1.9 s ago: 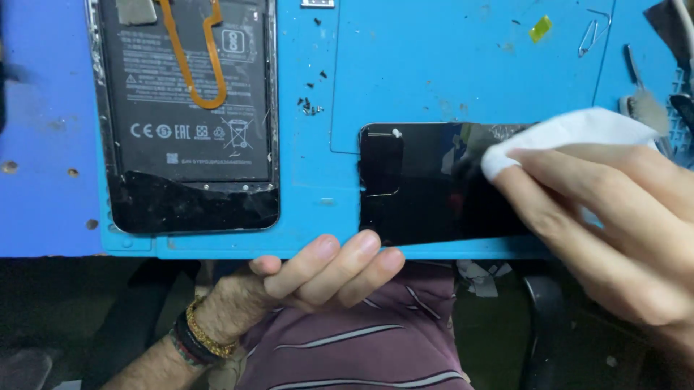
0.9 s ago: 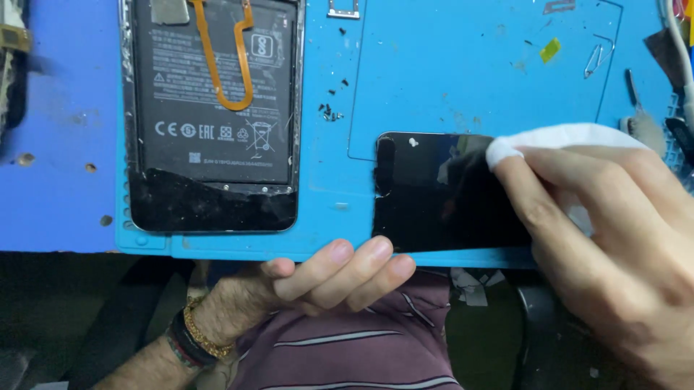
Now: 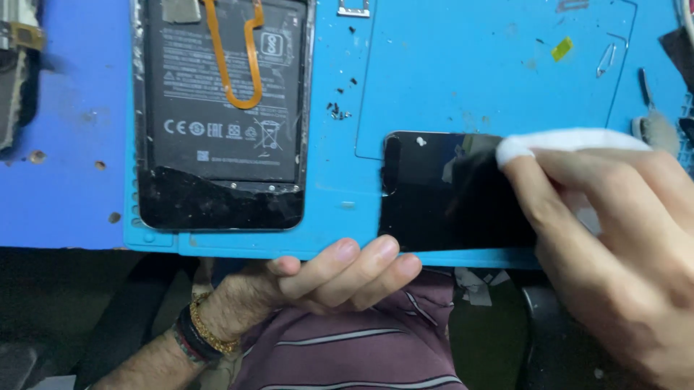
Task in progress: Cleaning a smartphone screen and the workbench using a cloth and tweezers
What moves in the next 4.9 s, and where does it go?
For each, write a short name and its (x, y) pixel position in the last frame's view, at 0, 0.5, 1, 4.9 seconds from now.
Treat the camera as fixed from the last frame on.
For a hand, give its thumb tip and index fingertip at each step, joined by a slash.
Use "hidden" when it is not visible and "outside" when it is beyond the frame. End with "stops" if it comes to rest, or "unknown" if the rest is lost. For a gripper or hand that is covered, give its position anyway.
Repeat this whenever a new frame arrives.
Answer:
white cleaning cloth: (566, 142) (563, 153) (579, 194) hidden
left hand: (411, 287)/(415, 265) (410, 284)/(413, 264) (412, 292)/(415, 268) (386, 285)/(403, 268)
right hand: (544, 198)/(510, 152) (522, 146)/(486, 127) (532, 205)/(502, 162) unknown

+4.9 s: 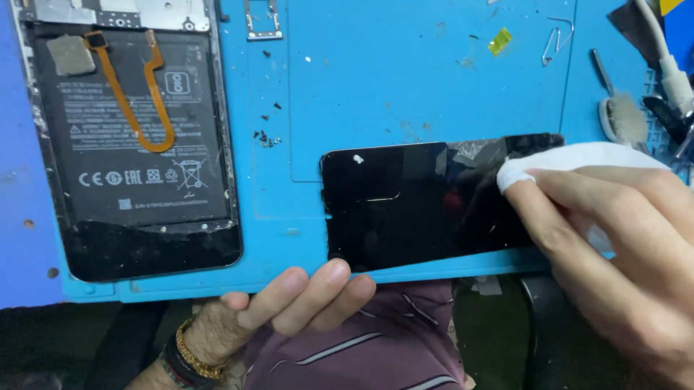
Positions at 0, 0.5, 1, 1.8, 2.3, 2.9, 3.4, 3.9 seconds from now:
white cleaning cloth: hidden hidden (566, 182) (584, 179) (595, 192) (594, 165) (585, 156) (585, 167)

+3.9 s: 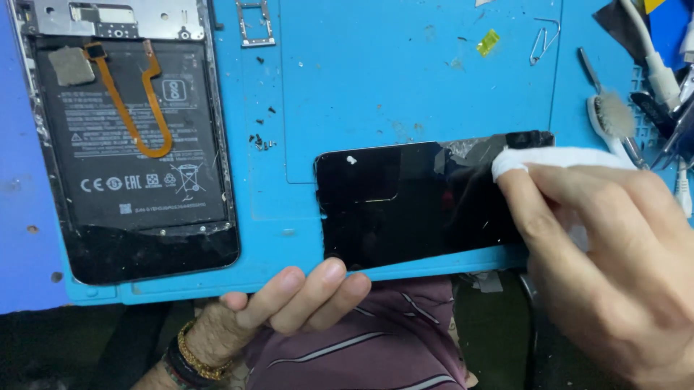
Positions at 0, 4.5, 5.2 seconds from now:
white cleaning cloth: (558, 159) (617, 135) (616, 139)
left hand: (361, 299)/(366, 284) (353, 318)/(360, 295) (351, 316)/(358, 295)
right hand: (541, 213)/(508, 174) (581, 184)/(535, 143) (588, 158)/(545, 129)

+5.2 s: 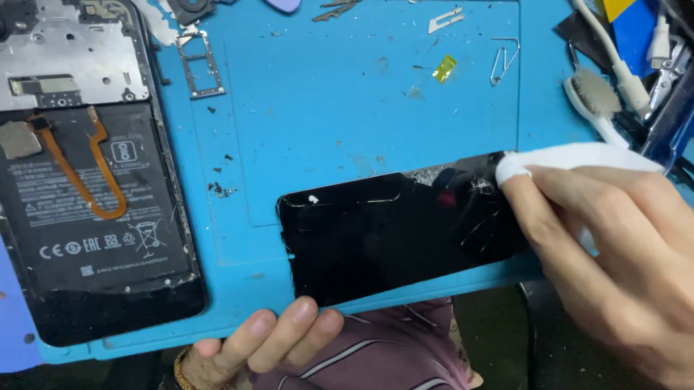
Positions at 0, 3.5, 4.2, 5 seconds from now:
white cleaning cloth: (573, 159) (679, 263) (589, 222) (568, 189)
left hand: (337, 336)/(338, 318) (317, 317)/(321, 309) (326, 339)/(326, 324) (318, 339)/(330, 327)
right hand: (545, 180)/(503, 149) outside (566, 254)/(520, 233) (571, 201)/(539, 176)

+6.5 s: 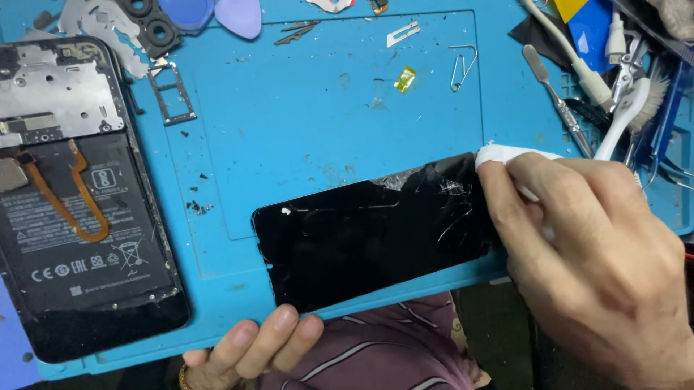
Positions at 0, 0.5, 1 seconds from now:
white cleaning cloth: (514, 157) (511, 161) (529, 200)
right hand: (528, 179)/(488, 163) (526, 179)/(483, 162) (532, 249)/(485, 212)

